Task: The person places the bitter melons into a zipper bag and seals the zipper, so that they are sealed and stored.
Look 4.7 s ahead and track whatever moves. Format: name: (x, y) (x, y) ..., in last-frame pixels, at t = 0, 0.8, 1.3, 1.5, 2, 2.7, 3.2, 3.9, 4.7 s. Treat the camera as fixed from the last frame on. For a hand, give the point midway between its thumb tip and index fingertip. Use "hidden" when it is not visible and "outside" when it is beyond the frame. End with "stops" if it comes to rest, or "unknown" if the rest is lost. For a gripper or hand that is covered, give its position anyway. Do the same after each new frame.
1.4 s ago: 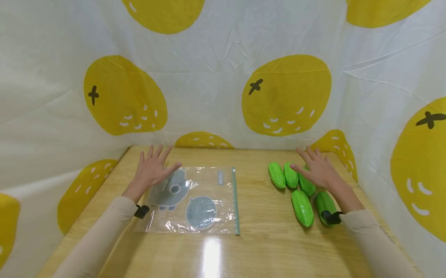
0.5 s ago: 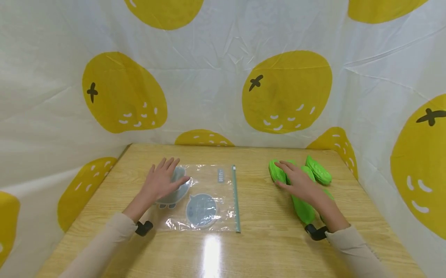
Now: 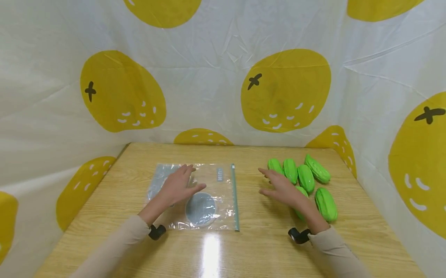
left hand: (204, 177) (237, 191) (241, 193) (238, 193) (235, 193) (239, 195) (237, 190) (234, 180) (226, 168)
right hand: (264, 180) (248, 190) (246, 190) (246, 191) (242, 191) stops

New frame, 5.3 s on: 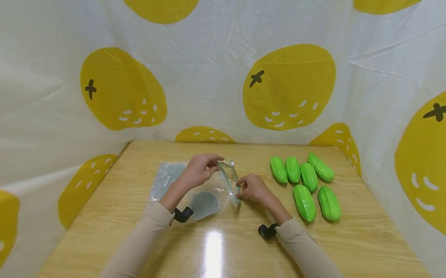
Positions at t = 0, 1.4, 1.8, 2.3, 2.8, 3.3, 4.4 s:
left hand: (227, 166) (232, 174) stops
right hand: (241, 192) (240, 191) (244, 187) (272, 175) (305, 167) (326, 163) (330, 166)

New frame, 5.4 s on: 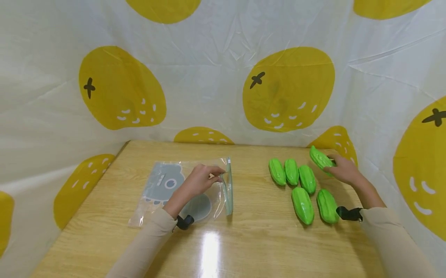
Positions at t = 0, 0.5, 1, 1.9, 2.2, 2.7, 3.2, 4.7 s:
green bitter melon: (322, 160) (315, 157) (303, 156) (286, 165) (281, 168) (274, 170) (265, 175) (244, 186)
right hand: (332, 162) (323, 160) (311, 158) (295, 166) (291, 168) (283, 171) (275, 177) (253, 186)

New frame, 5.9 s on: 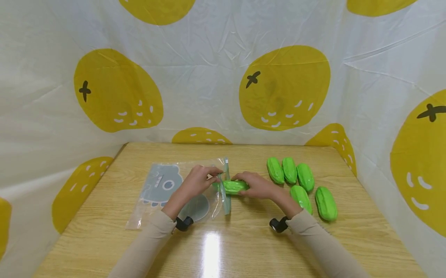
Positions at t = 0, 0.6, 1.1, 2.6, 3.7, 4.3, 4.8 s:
green bitter melon: (231, 187) (227, 187) (226, 186) (222, 188) (218, 188) (214, 189) (200, 185)
right hand: (240, 187) (237, 188) (238, 187) (233, 188) (231, 188) (228, 185) (225, 189)

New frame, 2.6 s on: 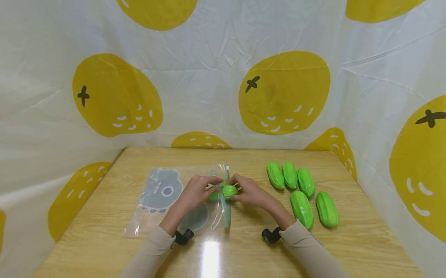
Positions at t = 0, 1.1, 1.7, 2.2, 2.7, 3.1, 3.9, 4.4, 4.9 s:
green bitter melon: (222, 193) (218, 193) (214, 195) (200, 191) (185, 183) stops
right hand: (233, 193) (231, 193) (228, 190) (225, 194) (222, 200) (236, 194) (277, 177) (298, 168) (309, 168)

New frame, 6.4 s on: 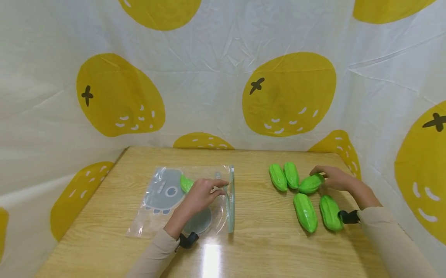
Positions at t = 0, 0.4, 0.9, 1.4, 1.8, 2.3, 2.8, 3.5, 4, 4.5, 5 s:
green bitter melon: (311, 184) (312, 184) (314, 180) (308, 176) (300, 174) (285, 177) (273, 179) (257, 184) (249, 187) (244, 191) (242, 194)
right hand: (321, 184) (321, 186) (322, 181) (318, 177) (309, 176) (295, 178) (284, 180) (268, 184) (259, 188) (254, 191) (252, 193)

